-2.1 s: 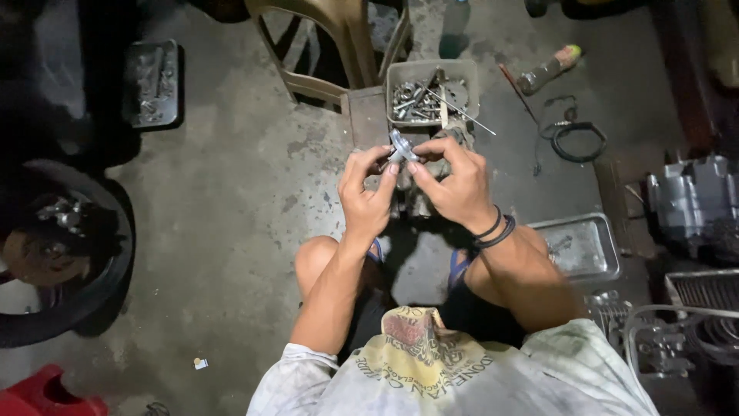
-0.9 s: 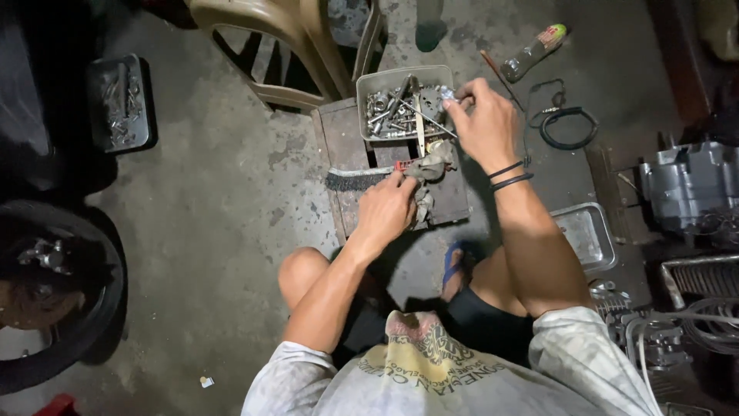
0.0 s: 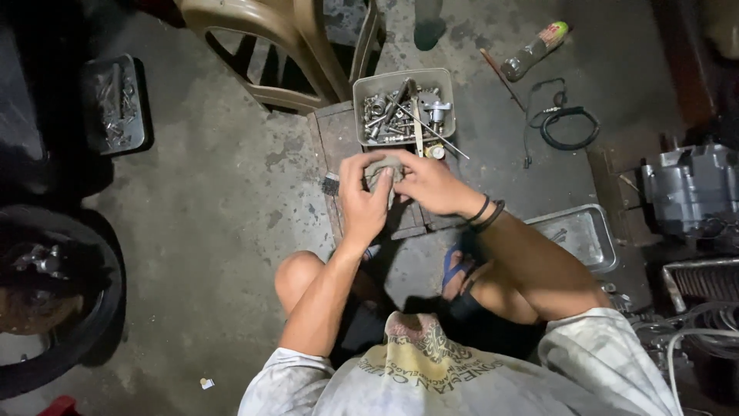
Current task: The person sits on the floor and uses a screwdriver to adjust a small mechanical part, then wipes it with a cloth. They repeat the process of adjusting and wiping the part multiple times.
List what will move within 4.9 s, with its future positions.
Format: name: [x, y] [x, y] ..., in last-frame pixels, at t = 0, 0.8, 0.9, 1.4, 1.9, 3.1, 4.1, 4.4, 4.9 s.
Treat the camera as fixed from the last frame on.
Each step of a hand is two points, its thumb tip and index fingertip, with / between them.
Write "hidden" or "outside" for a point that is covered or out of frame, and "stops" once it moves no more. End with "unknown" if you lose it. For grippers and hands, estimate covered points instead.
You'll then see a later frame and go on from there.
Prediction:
gray cloth rag: [385, 173] [403, 169] [409, 170] [429, 176] [436, 174] [419, 180] [409, 179] [406, 179] [402, 189]
small cylindrical metal part: hidden hidden hidden hidden hidden [402, 155] [390, 141] [392, 147] [397, 156]
left hand: [385, 169]/[380, 155] [391, 167]/[393, 167] [375, 157]/[383, 150] [363, 108]/[360, 109] [358, 110]/[359, 108] [391, 153]/[401, 144] [383, 153]/[382, 135] [387, 159]/[387, 138] [394, 168]/[396, 146]
right hand: [400, 185]/[379, 152] [404, 170]/[393, 149] [412, 169]/[404, 154] [412, 178]/[408, 159] [421, 158]/[419, 148] [409, 159]/[403, 141] [434, 146]/[429, 138] [403, 158]/[401, 139] [403, 160]/[404, 150]

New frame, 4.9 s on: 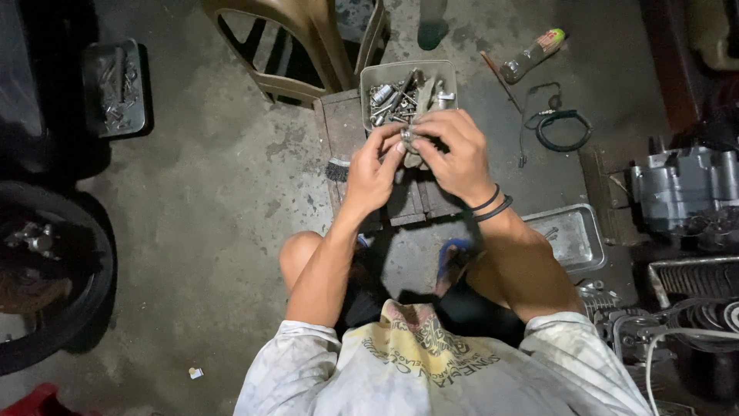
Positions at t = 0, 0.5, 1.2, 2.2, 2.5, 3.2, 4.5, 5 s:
gray cloth rag: [418, 144] [417, 169] [427, 165] [426, 172] [420, 163] [409, 177] stops
small cylindrical metal part: [405, 134] [409, 140] [416, 142] [413, 142] [412, 142] [403, 141] [402, 154] [403, 153]
left hand: [401, 145]/[404, 125] [407, 153]/[411, 132] [414, 151]/[415, 128] [419, 161]/[423, 141] [411, 152]/[413, 133] [405, 148]/[403, 131] [408, 162]/[400, 145] [404, 161]/[401, 145]
right hand: [411, 136]/[412, 128] [420, 141]/[418, 137] [439, 120]/[432, 126] [433, 122]/[432, 133] [427, 131]/[431, 136] [411, 135]/[415, 137] [409, 131]/[411, 133] [411, 142]/[412, 139]

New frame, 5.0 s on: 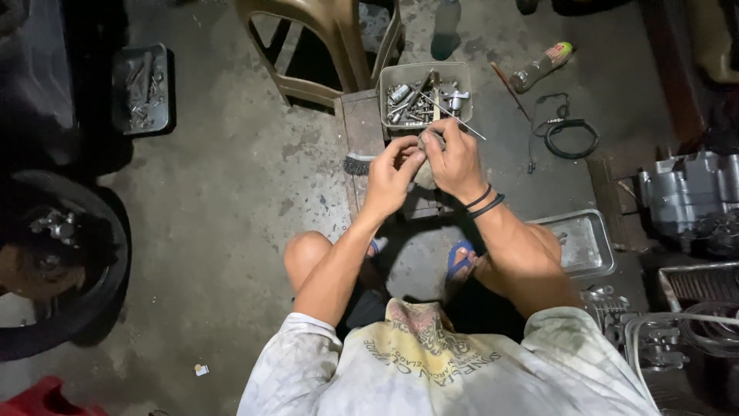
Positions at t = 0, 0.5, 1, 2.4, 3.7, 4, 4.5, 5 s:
gray cloth rag: [425, 172] [429, 173] [432, 176] [454, 162] [470, 166] [464, 168] [458, 153] [457, 176]
small cylindrical metal part: [420, 144] [423, 146] [425, 151] [421, 142] [390, 143] [387, 141] [390, 120] [382, 121]
T-handle socket wrench: [435, 104] [435, 104] [435, 104] [435, 104] [437, 104] [437, 86] [461, 78] [489, 68]
left hand: [421, 152]/[419, 138] [425, 152]/[424, 137] [430, 160]/[424, 142] [418, 153]/[416, 147] [398, 150]/[386, 146] [397, 145]/[383, 143] [394, 132]/[383, 121] [385, 128]/[376, 111]
right hand: [429, 134]/[430, 132] [432, 135]/[432, 136] [432, 137]/[434, 136] [464, 118]/[462, 118] [469, 133]/[477, 135] [464, 129]/[474, 130] [482, 116]/[487, 115] [470, 138]/[467, 133]

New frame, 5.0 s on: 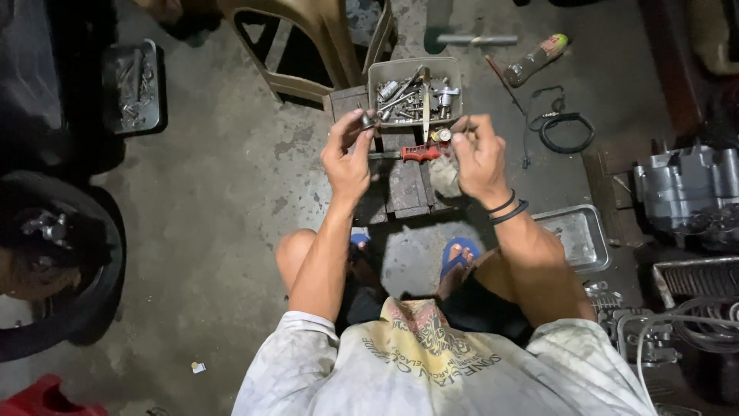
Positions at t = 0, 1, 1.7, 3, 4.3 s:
gray cloth rag: [446, 174] [431, 184] [425, 192] stops
small cylindrical metal part: [367, 120] [350, 122] stops
T-handle socket wrench: [476, 64] [418, 111] [393, 119] [396, 131] [381, 134]
left hand: [370, 127]/[360, 110] [356, 129]/[339, 118] [356, 128]/[339, 113] [358, 129]/[347, 111] [359, 133]/[346, 111]
right hand: [458, 136]/[455, 130] [437, 154]/[432, 153] [420, 160]/[420, 157] [422, 163]/[422, 156] [414, 163]/[416, 158]

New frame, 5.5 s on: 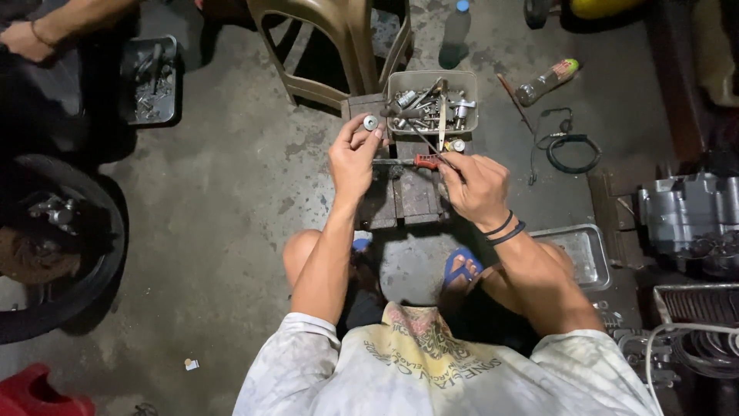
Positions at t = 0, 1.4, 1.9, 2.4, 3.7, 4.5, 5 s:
gray cloth rag: hidden hidden hidden hidden [444, 216] [440, 203] [478, 177]
small cylindrical metal part: [371, 122] [365, 123] [364, 124] [341, 119] [356, 126] stops
T-handle socket wrench: [416, 133] [402, 134] [407, 134] [399, 143] [398, 144] [402, 136] [495, 75]
left hand: [380, 130]/[370, 114] [374, 132]/[364, 116] [371, 132]/[361, 116] [356, 124]/[341, 109] [362, 129]/[358, 113] [364, 136]/[358, 119] [367, 132]/[358, 115]
right hand: [444, 166]/[443, 157] [431, 165]/[430, 158] [436, 166]/[435, 158] [433, 170]/[432, 166] [429, 177]/[422, 174] [432, 166]/[425, 164] [497, 132]/[492, 121]

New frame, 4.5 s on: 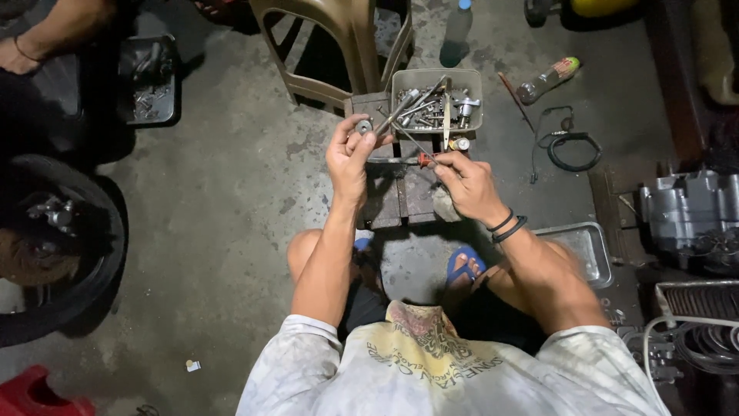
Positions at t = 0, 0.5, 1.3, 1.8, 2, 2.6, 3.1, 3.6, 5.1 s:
gray cloth rag: [446, 202] [483, 176] [492, 157] [466, 153] [432, 166] [518, 137] [528, 139] [532, 140] [523, 139]
small cylindrical metal part: [364, 127] [363, 123] [364, 123] [409, 139] [416, 146] [427, 158] hidden hidden hidden
T-handle socket wrench: [408, 135] [500, 73] [441, 107] [441, 107] [441, 107] [441, 107] [441, 107] [441, 107] hidden
small cream-handled brush: [447, 116] [447, 116] [447, 116] [447, 116] [447, 116] [447, 116] [447, 116] [443, 107] [427, 114]
left hand: [370, 135]/[363, 118] [373, 131]/[364, 114] [377, 130]/[364, 113] [418, 146]/[410, 129] [421, 154]/[416, 139] [432, 168]/[426, 157] [444, 128]/[417, 149] [429, 127]/[428, 122] [456, 48]/[451, 48]
right hand: [437, 165]/[430, 163] [502, 130]/[497, 120] [492, 115]/[497, 111] [500, 113]/[487, 123] [431, 138]/[432, 127] [556, 91]/[546, 102] [560, 113]/[564, 120] [566, 117]/[568, 112] [555, 111]/[555, 103]

